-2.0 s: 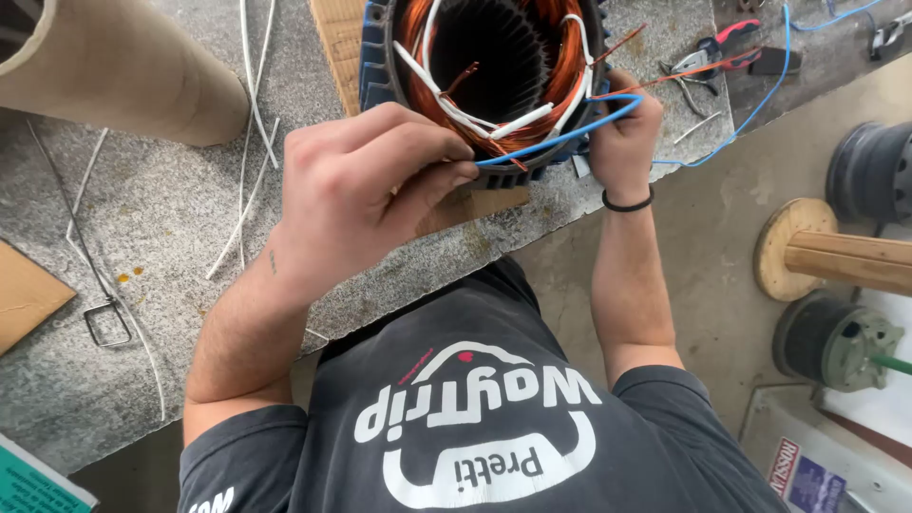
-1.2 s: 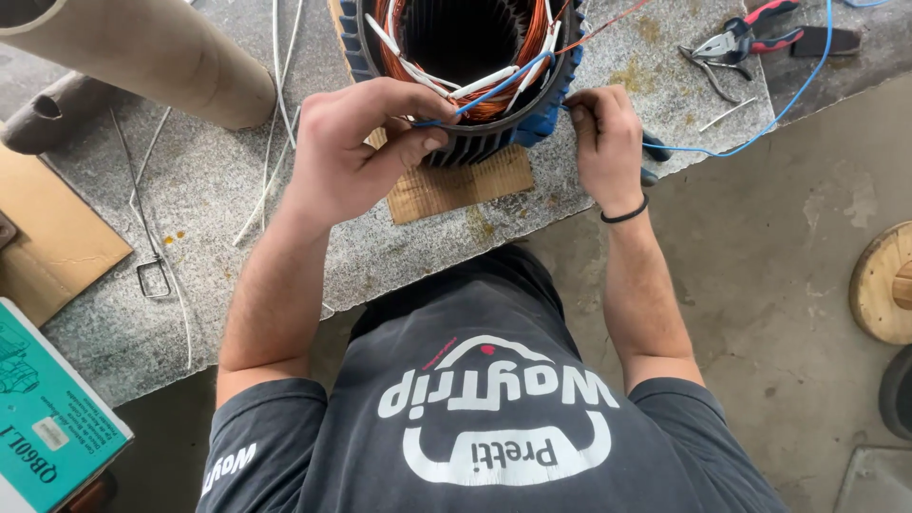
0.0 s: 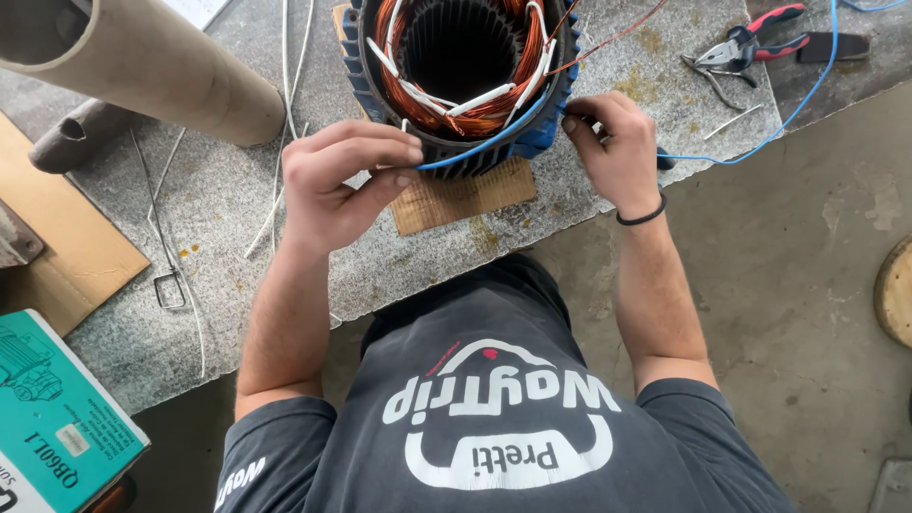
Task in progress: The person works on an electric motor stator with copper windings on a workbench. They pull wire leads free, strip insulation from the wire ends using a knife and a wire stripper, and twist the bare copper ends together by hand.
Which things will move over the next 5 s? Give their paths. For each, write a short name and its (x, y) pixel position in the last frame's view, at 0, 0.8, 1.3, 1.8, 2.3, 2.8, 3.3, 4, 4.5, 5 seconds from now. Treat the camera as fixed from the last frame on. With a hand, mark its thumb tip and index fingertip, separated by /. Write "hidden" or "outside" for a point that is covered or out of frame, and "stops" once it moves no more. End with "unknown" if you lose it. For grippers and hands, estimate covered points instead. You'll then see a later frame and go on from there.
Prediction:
blue motor stator with copper windings: (459, 67) (459, 67) (459, 67) (459, 67) (459, 67) (459, 67) (459, 67) (459, 67) outside outside
short blue lead wire: (499, 137) (436, 152) (393, 128) (434, 146) (451, 148) (448, 186) (399, 161) (229, 144) stops
small brown cardboard piece: (462, 197) (462, 197) (462, 197) (462, 197) (462, 197) (462, 197) (462, 197) (462, 197) (462, 197) (374, 156)
left hand: (413, 164)/(411, 149) (424, 151)/(424, 137) (502, 195)/(486, 145) (502, 142)/(494, 117) (496, 197)/(502, 180) (489, 211)/(519, 191) (479, 189)/(503, 161) (422, 175)/(417, 143) (338, 69)/outside outside
right hand: (575, 119)/(576, 106) (538, 115)/(545, 88) (522, 106)/(518, 85) (524, 151)/(521, 111) (509, 207)/(512, 191) (481, 221)/(477, 201) (494, 229)/(489, 222) (559, 133)/(579, 90) (593, 29)/outside (471, 127)/(516, 62)

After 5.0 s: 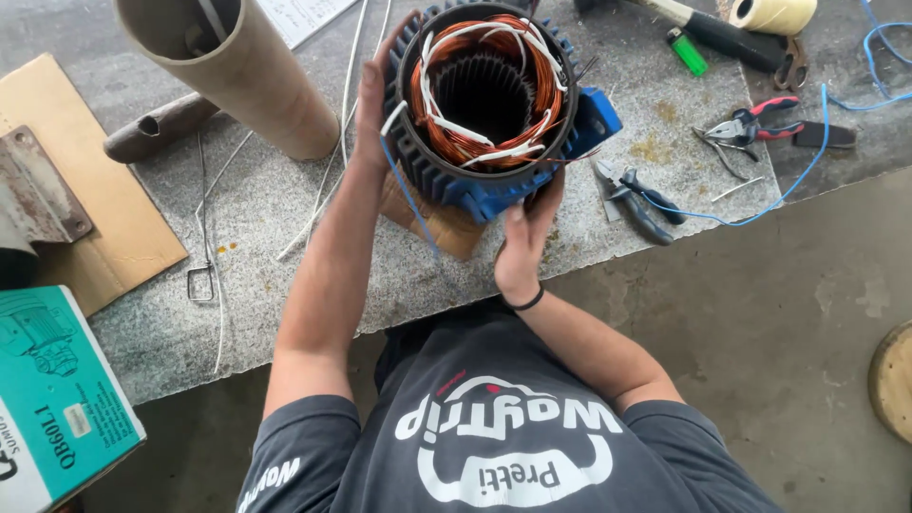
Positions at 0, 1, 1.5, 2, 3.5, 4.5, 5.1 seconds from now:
blue motor stator with copper windings: (484, 103) (474, 125) (467, 132) (463, 122) (451, 140) stops
copper lead wire with white sleeve: (567, 160) hidden hidden (487, 168) (489, 239) (478, 231) (487, 205)
small brown cardboard piece: (439, 222) (393, 216) stops
left hand: (361, 72)/(404, 15) (398, 255)/(324, 219) (450, 217)/(428, 183) (476, 202)/(477, 180) (482, 279)/(488, 269) (497, 325)/(490, 319) (486, 254)/(480, 251)
right hand: (514, 206)/(556, 158) (593, 80)/(563, 51) (562, 201)/(570, 136) (567, 173)/(574, 106) (484, 297)/(489, 294) (601, 136)/(594, 126) (550, 228)/(548, 216)

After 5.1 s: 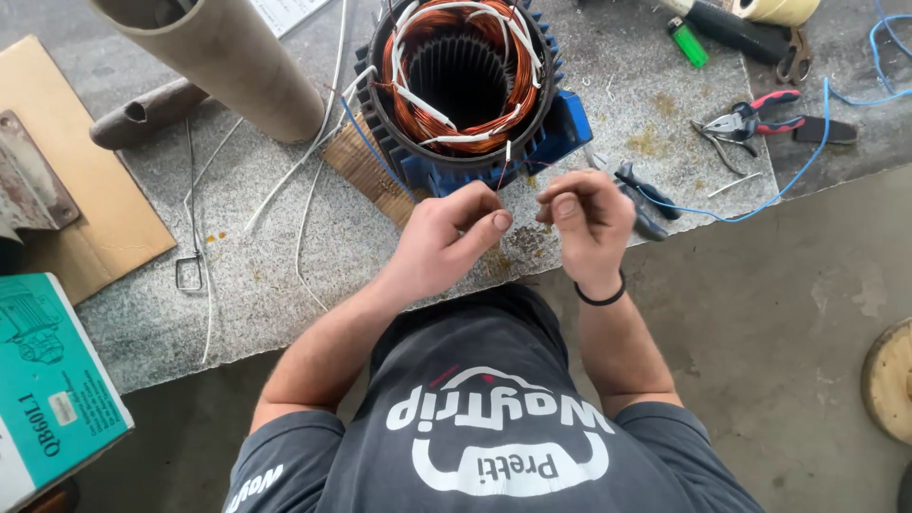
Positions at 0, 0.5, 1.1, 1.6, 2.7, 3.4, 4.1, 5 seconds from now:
copper lead wire with white sleeve: (503, 171) (512, 185) (514, 199) (519, 186) (518, 200) (510, 196) (515, 190) (508, 184)
blue-gray handled wire cutters: (641, 200) (641, 200) (641, 200) (641, 200) (641, 200) (643, 168) (672, 129) (672, 129)
thin metal knife blade: (622, 193) (622, 193) (622, 193) (622, 193) (622, 193) (600, 198) (580, 202) (502, 205)
left hand: (506, 217)/(498, 215) (509, 276)/(488, 281) (494, 225)/(506, 226) (501, 285)/(508, 291) (488, 262)/(498, 249) (513, 275)/(509, 265) (507, 267)/(500, 258) (498, 266)/(498, 254)
right hand: (572, 194)/(570, 182) (516, 207)/(506, 217) (511, 301)/(515, 302) (517, 202)/(513, 233) (536, 223)/(541, 204) (625, 190)/(633, 194) (571, 250)/(594, 207) (536, 214)/(535, 201)

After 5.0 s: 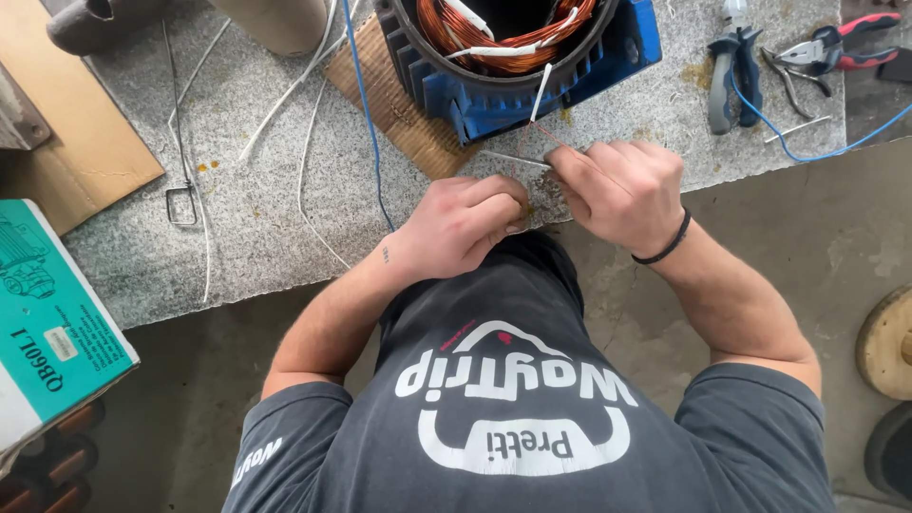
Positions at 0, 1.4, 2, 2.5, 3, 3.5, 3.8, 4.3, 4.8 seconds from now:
copper lead wire with white sleeve: (527, 135) (530, 125) (539, 127) (547, 137) (535, 152) (517, 155) (514, 159) (522, 162) (513, 171)
thin metal knife blade: (519, 160) (542, 155) (559, 128) (568, 151) (569, 174) (539, 168) (523, 177) (535, 207) (547, 204)
left hand: (510, 234)/(511, 221) (488, 219)/(480, 196) (504, 222)/(499, 198) (520, 239)/(517, 227) (525, 255)/(518, 251) (461, 243)/(474, 250) (455, 243)/(471, 250) (462, 246)/(476, 255) (457, 249)/(472, 259)
right hand: (557, 170)/(558, 156) (616, 172)/(607, 163) (626, 167)/(618, 158) (641, 184)/(628, 167) (631, 188)/(625, 174) (560, 189)/(568, 179) (541, 200)/(550, 184) (559, 210)/(565, 198) (569, 210)/(572, 201)

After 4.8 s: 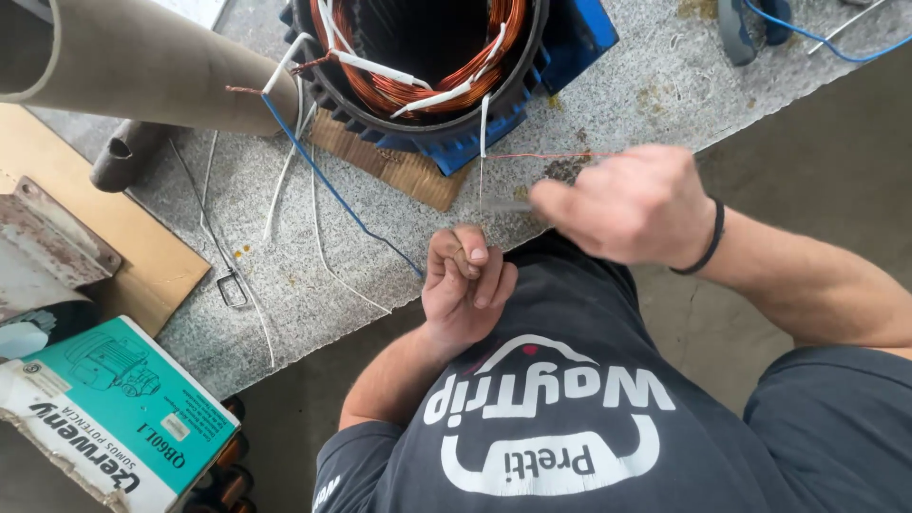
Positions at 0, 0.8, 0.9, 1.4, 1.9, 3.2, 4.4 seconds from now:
copper lead wire with white sleeve: (482, 171) (480, 156) (470, 154) (496, 141) (505, 138) (485, 171) (478, 182)
thin metal knife blade: (509, 207) (500, 211) (502, 163) (517, 144) (501, 165) (507, 156) (495, 200)
left hand: (447, 265)/(465, 270) (487, 259)/(495, 245) (481, 257)/(484, 243) (481, 233)/(474, 225) (488, 227)/(478, 225) (490, 273)/(490, 268) (435, 272)/(452, 276)
right hand: (550, 193)/(548, 185) (580, 193)/(559, 181) (576, 182)/(557, 168) (598, 168)/(582, 153) (591, 163)/(590, 151) (588, 159)/(579, 156) (519, 212)/(525, 199)

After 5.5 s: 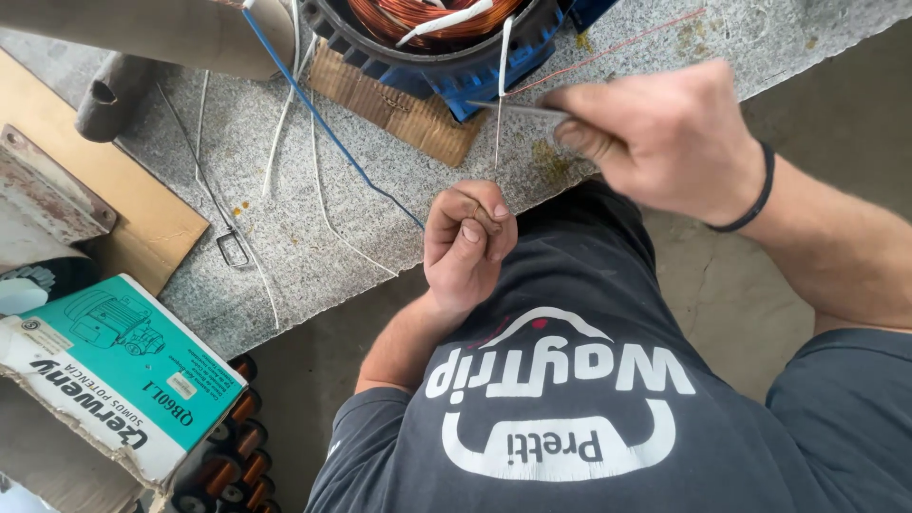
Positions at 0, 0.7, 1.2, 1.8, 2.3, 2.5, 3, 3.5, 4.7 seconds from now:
copper lead wire with white sleeve: (499, 117) (488, 119) (492, 120) (479, 120) (476, 118) (479, 117) (488, 116) (490, 122) (490, 95)
thin metal knife blade: (520, 110) (502, 117) (510, 163) (498, 148) (473, 167) (463, 136) (472, 104) (485, 156) (534, 129)
left hand: (468, 229)/(478, 229) (465, 230)/(476, 230) (500, 227)/(498, 227) (431, 232)/(447, 234) (426, 235)/(440, 230) (429, 234)/(442, 230) (431, 232)/(448, 235) (437, 237)/(452, 240) (504, 217)/(504, 202)
right hand: (552, 147)/(546, 124) (539, 140)/(526, 113) (554, 165)/(550, 140) (533, 156)/(529, 136) (507, 168)/(499, 145) (496, 163)/(483, 142) (509, 141)/(496, 120) (521, 153)/(505, 132) (561, 121)/(552, 94)

